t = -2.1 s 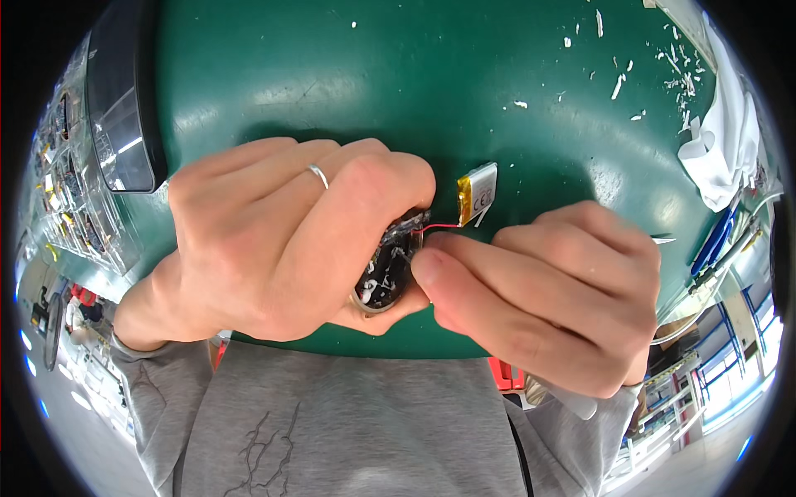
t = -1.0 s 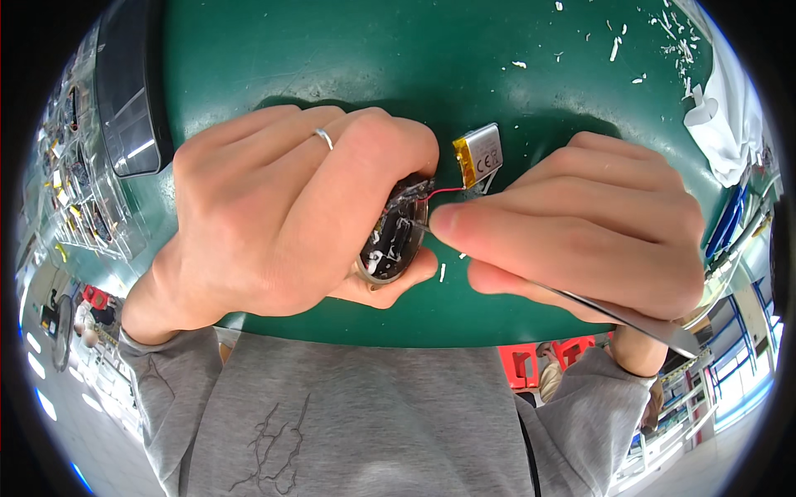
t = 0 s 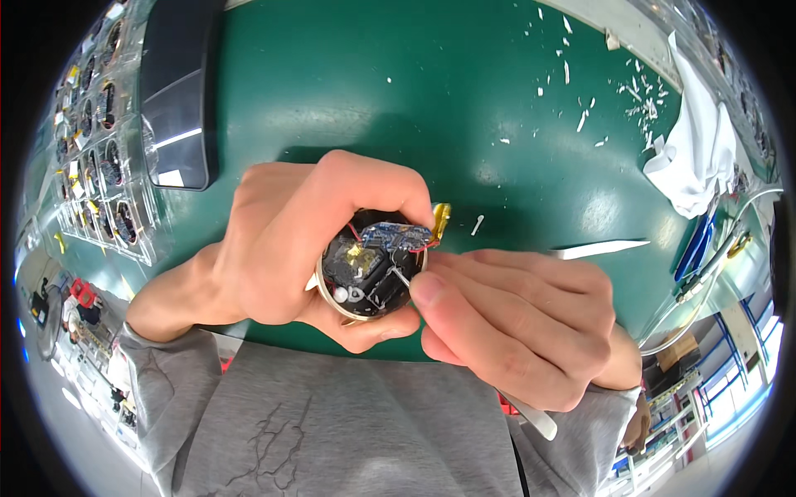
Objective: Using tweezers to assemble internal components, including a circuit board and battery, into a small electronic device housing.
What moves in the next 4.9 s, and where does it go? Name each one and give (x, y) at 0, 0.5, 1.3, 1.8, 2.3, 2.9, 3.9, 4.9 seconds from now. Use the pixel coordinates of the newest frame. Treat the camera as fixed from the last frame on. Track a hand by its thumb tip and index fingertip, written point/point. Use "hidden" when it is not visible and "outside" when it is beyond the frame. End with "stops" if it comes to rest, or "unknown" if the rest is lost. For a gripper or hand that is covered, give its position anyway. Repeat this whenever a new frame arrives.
round watch housing with wired circuit board and battery: (371, 263) (396, 247) (402, 251) (398, 244) (407, 255) (405, 262) (426, 205) (447, 217)
metal tweezers: (479, 363) (531, 335) (534, 321) (508, 356) (538, 336) (529, 337) (550, 278) (558, 299)
left hand: (410, 316)/(407, 205) (402, 330)/(437, 203) (410, 322)/(439, 201) (414, 333)/(436, 195) (404, 337)/(433, 204) (400, 334)/(431, 210) (403, 241)/(433, 153) (409, 250)/(441, 160)
right hand: (424, 318)/(433, 288) (459, 302)/(463, 266) (453, 295)/(454, 257) (435, 295)/(447, 263) (460, 313)/(465, 267) (438, 306)/(439, 279) (482, 246)/(478, 206) (485, 270)/(480, 230)

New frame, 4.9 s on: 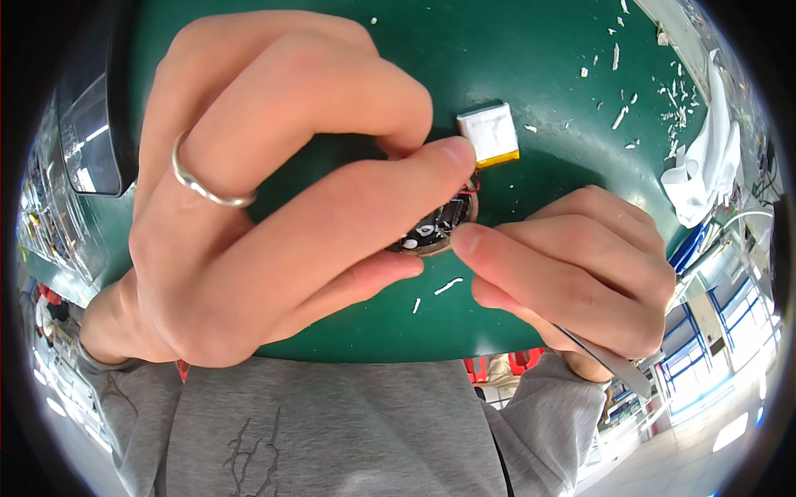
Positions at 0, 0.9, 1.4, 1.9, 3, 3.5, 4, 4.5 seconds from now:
round watch housing with wired circuit board and battery: (434, 224) (454, 234) (464, 233) hidden hidden (406, 187) (412, 186) (416, 187)
metal tweezers: (566, 332) (563, 285) (570, 278) (574, 283) (572, 285) (566, 303) (581, 300) (572, 297)
left hand: (381, 261)/(433, 146) (397, 257)/(453, 138) (395, 254)/(462, 143) unknown
right hand: (475, 284)/(478, 243) (480, 288)/(496, 213) (497, 256)/(507, 200) (492, 254)/(507, 207) (497, 256)/(512, 204) (486, 246)/(511, 211) (482, 265)/(516, 223) (471, 274)/(503, 235)

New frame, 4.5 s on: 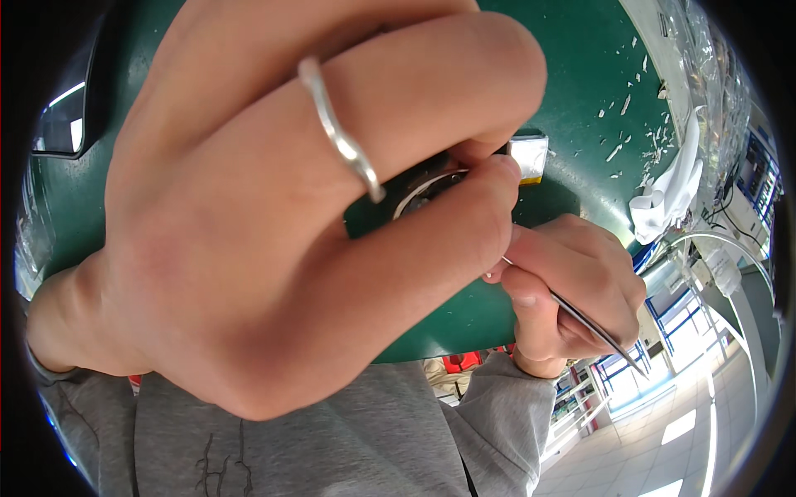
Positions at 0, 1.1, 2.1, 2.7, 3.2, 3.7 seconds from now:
round watch housing with wired circuit board and battery: (433, 193) (443, 191) hidden (428, 215) stops
left hand: (377, 252)/(481, 156) (378, 259)/(494, 165) (364, 272)/(477, 185) (367, 280)/(474, 179) (359, 274)/(471, 177) (365, 271)/(473, 180)
right hand: (475, 282)/(499, 246) (477, 308)/(495, 258) (453, 337)/(484, 265) (445, 309)/(488, 253) (444, 316)/(490, 255) (444, 320)/(486, 259)

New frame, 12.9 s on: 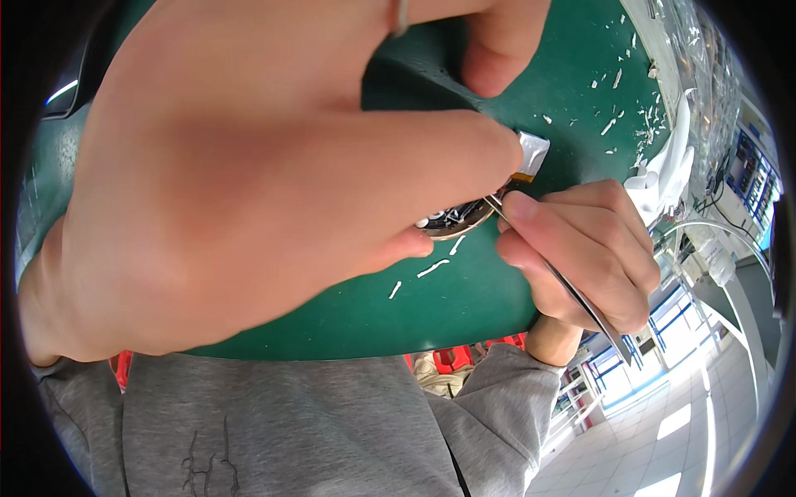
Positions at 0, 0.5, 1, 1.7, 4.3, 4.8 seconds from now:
metal tweezers: (560, 278) (555, 286) (540, 298) (536, 288) (591, 240) (585, 236)
right hand: (479, 255)/(521, 206) (473, 254)/(510, 211) (463, 233)/(500, 198) (460, 243)/(510, 206) (533, 189)/(509, 152) (527, 188)/(510, 155)

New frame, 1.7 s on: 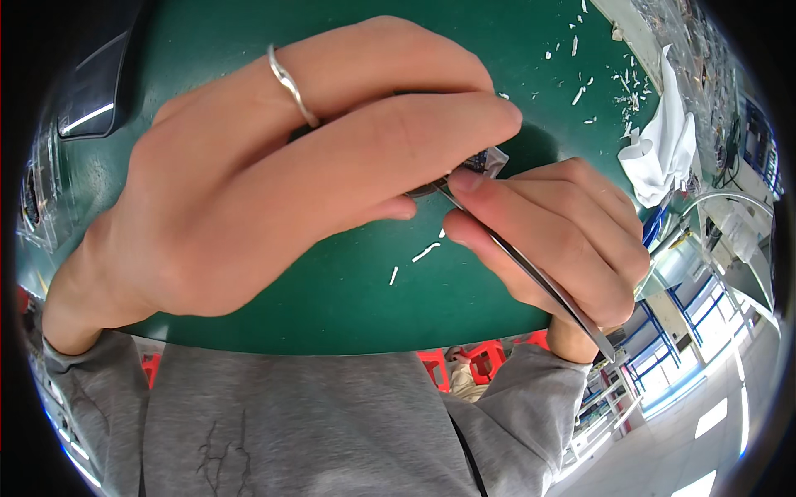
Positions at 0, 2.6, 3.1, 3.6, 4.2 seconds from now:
round watch housing with wired circuit board and battery: (445, 179) hidden hidden (418, 161) (416, 162)
metal tweezers: (522, 263) (571, 207) (563, 202) (543, 214) (579, 191)
right hand: (446, 228)/(478, 182) (501, 164)/(476, 134) (495, 163)/(479, 137) (483, 185)/(474, 152) (489, 155)/(469, 124)

